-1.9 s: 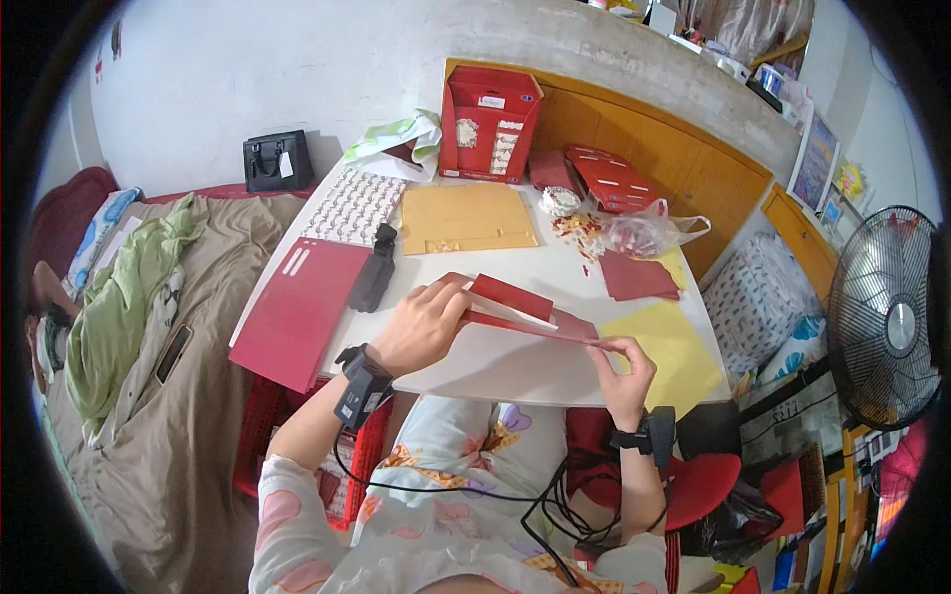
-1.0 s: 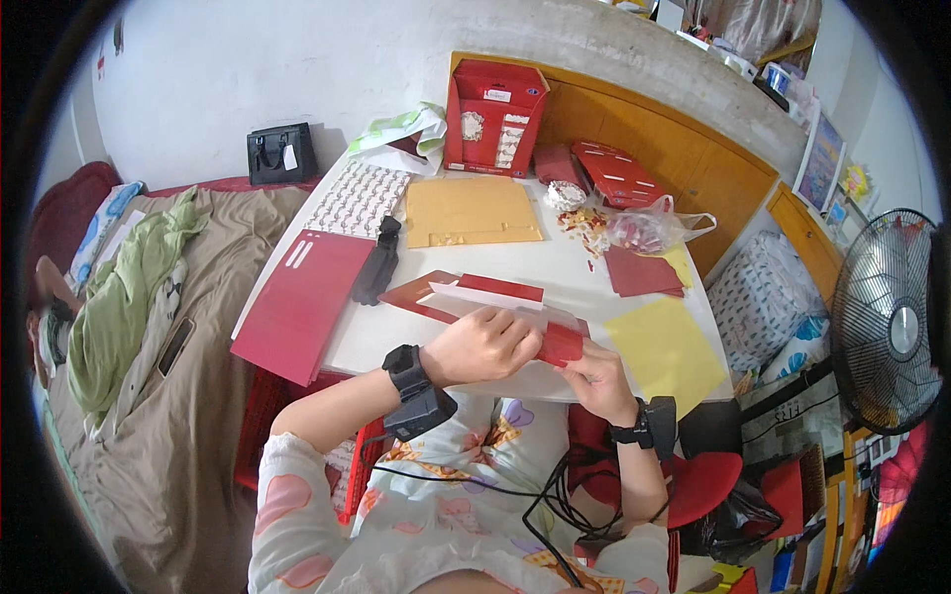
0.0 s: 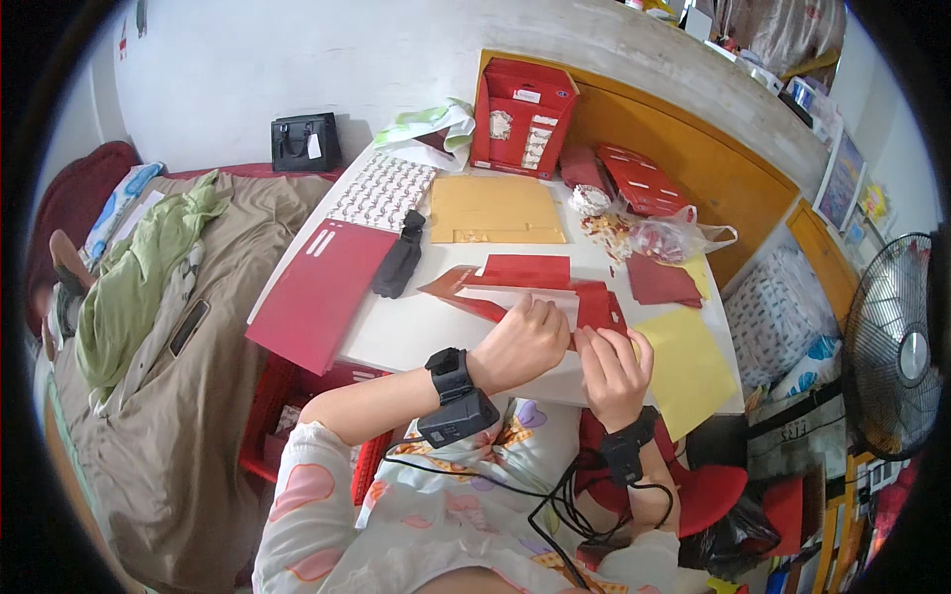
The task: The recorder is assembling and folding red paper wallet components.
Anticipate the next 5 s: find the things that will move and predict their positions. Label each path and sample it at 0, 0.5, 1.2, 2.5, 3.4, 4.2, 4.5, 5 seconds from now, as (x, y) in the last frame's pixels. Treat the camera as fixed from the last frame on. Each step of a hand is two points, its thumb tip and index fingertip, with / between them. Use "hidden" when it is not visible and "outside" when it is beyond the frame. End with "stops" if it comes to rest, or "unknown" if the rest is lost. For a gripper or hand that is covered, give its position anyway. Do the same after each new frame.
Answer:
red cardboard money wallet box: (523, 294) (536, 313) (550, 319) (554, 329) (536, 344) (526, 337) stops
left hand: (546, 340)/(551, 318) (506, 342)/(513, 320) (493, 336)/(508, 308) (503, 381)/(508, 346) (544, 371)/(543, 309) (548, 367)/(555, 309) (543, 353)/(543, 320) (532, 350)/(540, 312)
right hand: (587, 352)/(586, 334) (599, 368)/(594, 350) (614, 368)/(606, 354) (563, 379)/(555, 354) (593, 329)/(596, 319) (578, 337)/(572, 321) (587, 328)/(588, 314) (559, 343)/(556, 334)

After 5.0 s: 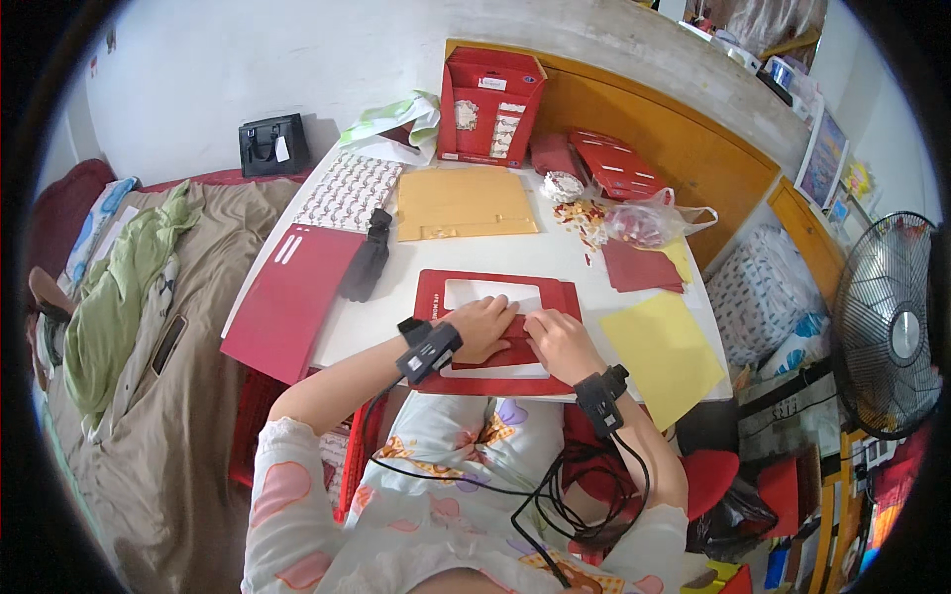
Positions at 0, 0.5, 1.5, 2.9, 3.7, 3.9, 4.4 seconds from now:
red cardboard money wallet box: (496, 333) (495, 330) (491, 328) (505, 362) (502, 363) (502, 365) (503, 374)
left hand: (508, 345)/(514, 305) (470, 327)/(481, 296) (481, 341)/(492, 313) (451, 302)/(450, 266) (437, 295)/(444, 280) (438, 296)/(444, 281) (439, 303)/(443, 304)
right hand: (535, 337)/(532, 328) (524, 340)/(527, 338) (506, 337)/(499, 320) (595, 340)/(611, 310) (596, 344)/(602, 312) (599, 343)/(600, 316) (586, 351)/(583, 343)

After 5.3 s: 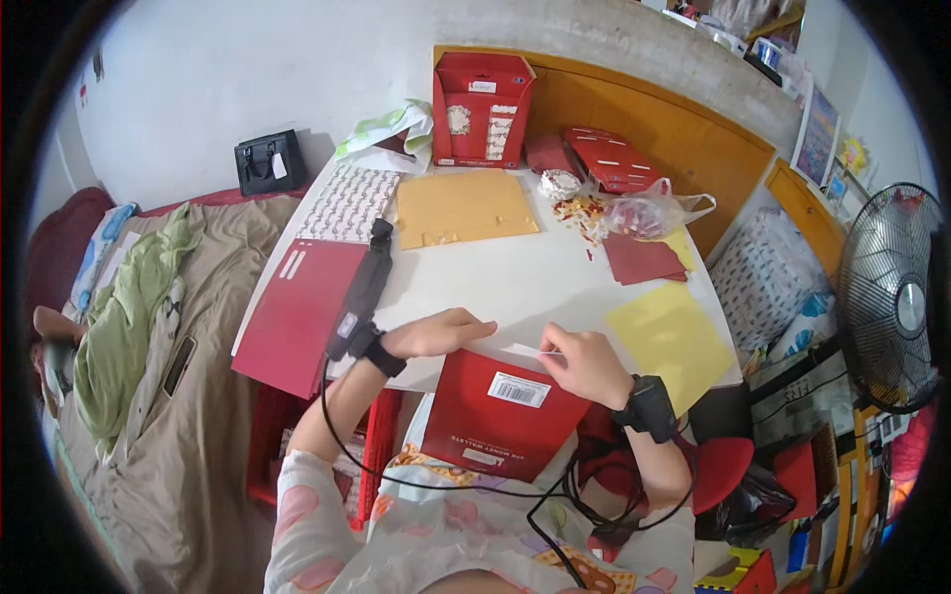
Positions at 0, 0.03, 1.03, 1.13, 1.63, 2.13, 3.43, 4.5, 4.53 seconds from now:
red cardboard money wallet box: (505, 411) (506, 412) (498, 417) (499, 418) (499, 417) (490, 420) (536, 342) (524, 300) (523, 301)
left hand: (492, 322)/(481, 340) (494, 328)/(480, 342) (478, 365)/(480, 371) (480, 366)/(482, 373) (475, 366)/(484, 371) (517, 373)/(492, 388) (468, 233)/(480, 262) (483, 367)/(502, 340) (483, 367)/(502, 340)
right hand: (546, 355)/(551, 347) (545, 355)/(549, 347) (539, 354)/(541, 360) (554, 363)/(554, 373) (550, 379)/(537, 378) (537, 382)/(524, 380) (636, 278)/(611, 279) (550, 364)/(561, 331) (550, 364)/(561, 331)

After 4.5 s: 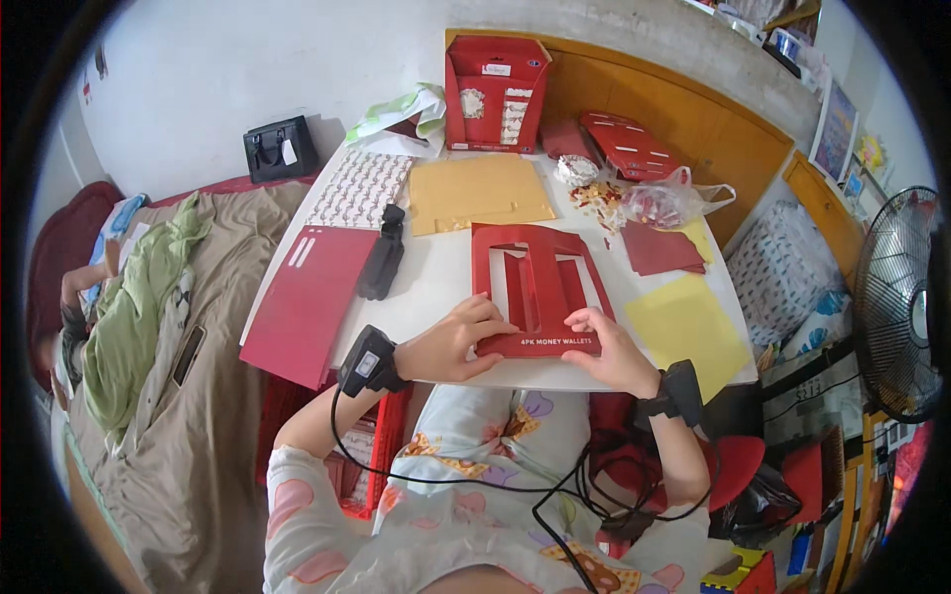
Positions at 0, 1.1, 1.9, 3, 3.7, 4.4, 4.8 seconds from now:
red cardboard money wallet box: (536, 291) (560, 263) (592, 275) stops
left hand: (493, 360)/(514, 332) (518, 255)/(510, 244) (533, 285)/(532, 289) (516, 277)/(514, 264) (519, 266)/(520, 252) (516, 258)/(518, 256) (520, 254)/(530, 259)
right hand: (563, 357)/(574, 322) (528, 262)/(532, 256) (554, 283)/(551, 287) (545, 263)/(538, 252) (546, 260)/(535, 248) (541, 257)/(544, 245) (541, 253)/(543, 244)

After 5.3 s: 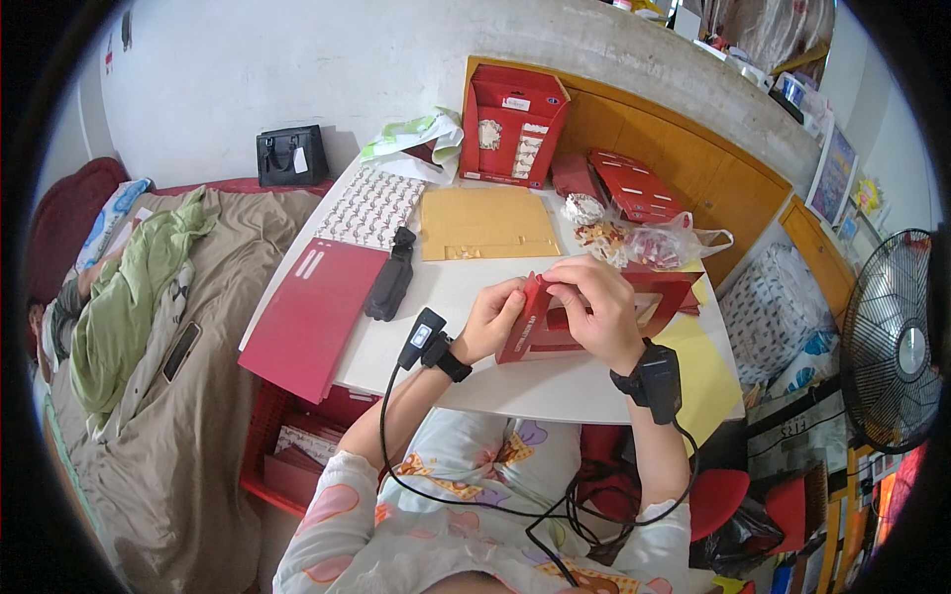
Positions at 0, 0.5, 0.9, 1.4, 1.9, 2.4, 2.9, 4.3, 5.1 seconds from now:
red cardboard money wallet box: (594, 315) (593, 315) (595, 314) (599, 308) (599, 272) (605, 274) (616, 271) (619, 265) (602, 292)
left hand: (523, 289)/(537, 302) (518, 292)/(536, 292) (513, 298)/(536, 308) (509, 293)/(535, 314) (531, 287)/(516, 251) (540, 292)/(539, 257) (560, 278)/(562, 244) (545, 286)/(550, 242) (558, 341)/(581, 292)
right hand: (554, 286)/(555, 276) (552, 286)/(551, 277) (553, 287)/(552, 278) (568, 271)/(567, 261) (581, 274)/(592, 261) (568, 279)/(559, 287) (581, 267)/(568, 269) (609, 258)/(601, 269) (655, 236)/(611, 242)

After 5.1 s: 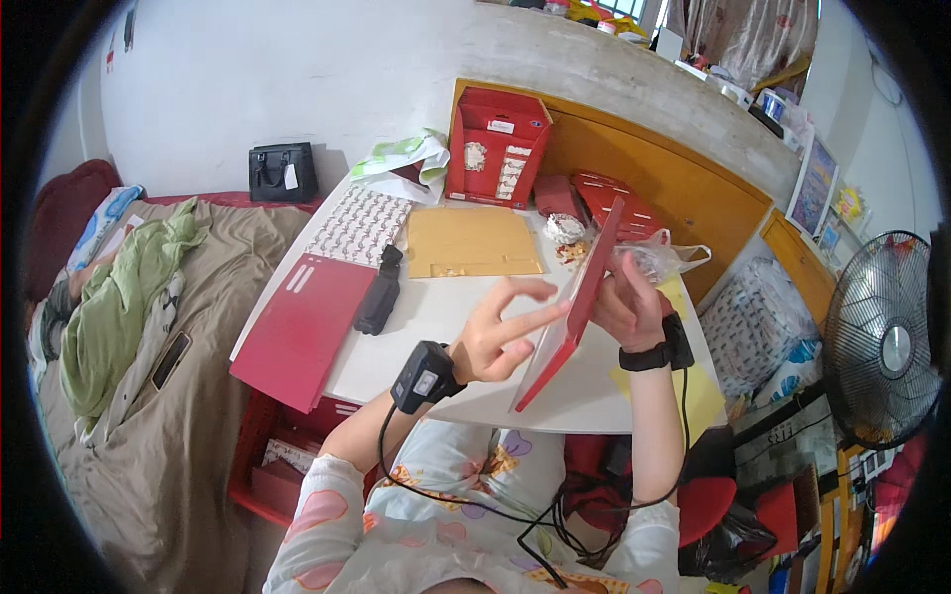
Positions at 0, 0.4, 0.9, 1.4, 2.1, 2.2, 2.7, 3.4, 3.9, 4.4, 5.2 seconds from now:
red cardboard money wallet box: (580, 304) (541, 339) (554, 308) (549, 307) (542, 313) (544, 314) (541, 316) stops
left hand: (538, 350)/(559, 304) (543, 245)/(569, 247) (508, 211)/(508, 215) (478, 248)/(471, 216) (465, 242)/(469, 235) (471, 237)/(472, 236) (482, 241)/(468, 237) (479, 234)/(488, 244) (500, 250)/(487, 248) (496, 259)/(488, 256) (486, 254)/(482, 248)
right hand: (630, 251)/(588, 258) (596, 281)/(548, 302) (636, 269)/(606, 256) (642, 287)/(667, 272) (643, 285)/(652, 284) (648, 282)/(658, 292) (648, 278)/(646, 267) (641, 280)/(637, 276) (629, 294)/(628, 287) (619, 299)/(629, 285) (622, 294)/(628, 293)

